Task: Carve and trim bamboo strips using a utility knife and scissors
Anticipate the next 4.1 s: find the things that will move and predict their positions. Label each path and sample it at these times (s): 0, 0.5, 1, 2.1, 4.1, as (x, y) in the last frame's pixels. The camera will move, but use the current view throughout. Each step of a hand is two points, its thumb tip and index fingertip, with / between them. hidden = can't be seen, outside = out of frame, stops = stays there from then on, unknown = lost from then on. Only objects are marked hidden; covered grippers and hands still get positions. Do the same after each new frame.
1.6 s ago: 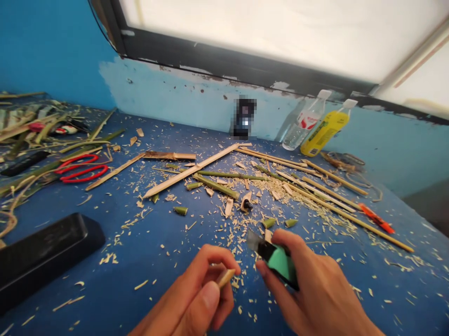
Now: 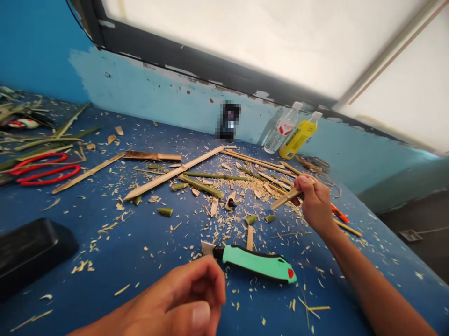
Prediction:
green and black utility knife: (254, 262) (254, 262) (254, 262) (254, 262) (245, 272)
short pointed bamboo strip: (290, 196) (295, 197) (264, 247) (251, 263) (196, 272)
left hand: (204, 311)/(221, 309) (212, 288)/(215, 299) (218, 274)/(213, 269) (203, 259)/(208, 264) (217, 271)/(222, 249)
right hand: (298, 176)/(291, 182) (305, 182)/(301, 195) (287, 231)/(273, 233) (268, 275)/(262, 257) (249, 287)/(240, 251)

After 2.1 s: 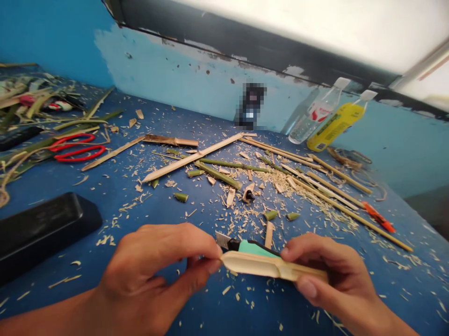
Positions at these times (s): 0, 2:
green and black utility knife: (260, 250) (264, 274)
short pointed bamboo strip: (275, 268) (210, 266)
left hand: (219, 255)/(224, 263) (233, 270)/(239, 245)
right hand: (293, 283)/(286, 262) (270, 294)/(261, 251)

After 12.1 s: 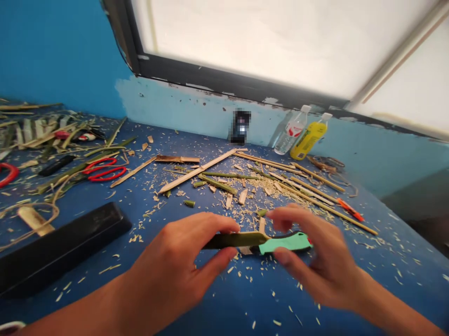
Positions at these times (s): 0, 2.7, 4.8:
green and black utility knife: (282, 244) hidden (248, 241)

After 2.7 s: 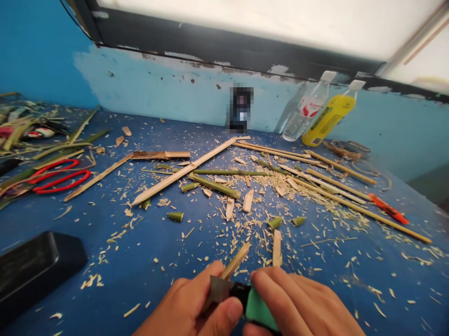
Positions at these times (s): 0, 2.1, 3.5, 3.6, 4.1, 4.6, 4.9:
green and black utility knife: hidden outside outside outside (304, 224) (373, 321) (373, 321)
short pointed bamboo strip: hidden (227, 297) (227, 304) (226, 300) (157, 331) hidden (246, 335)

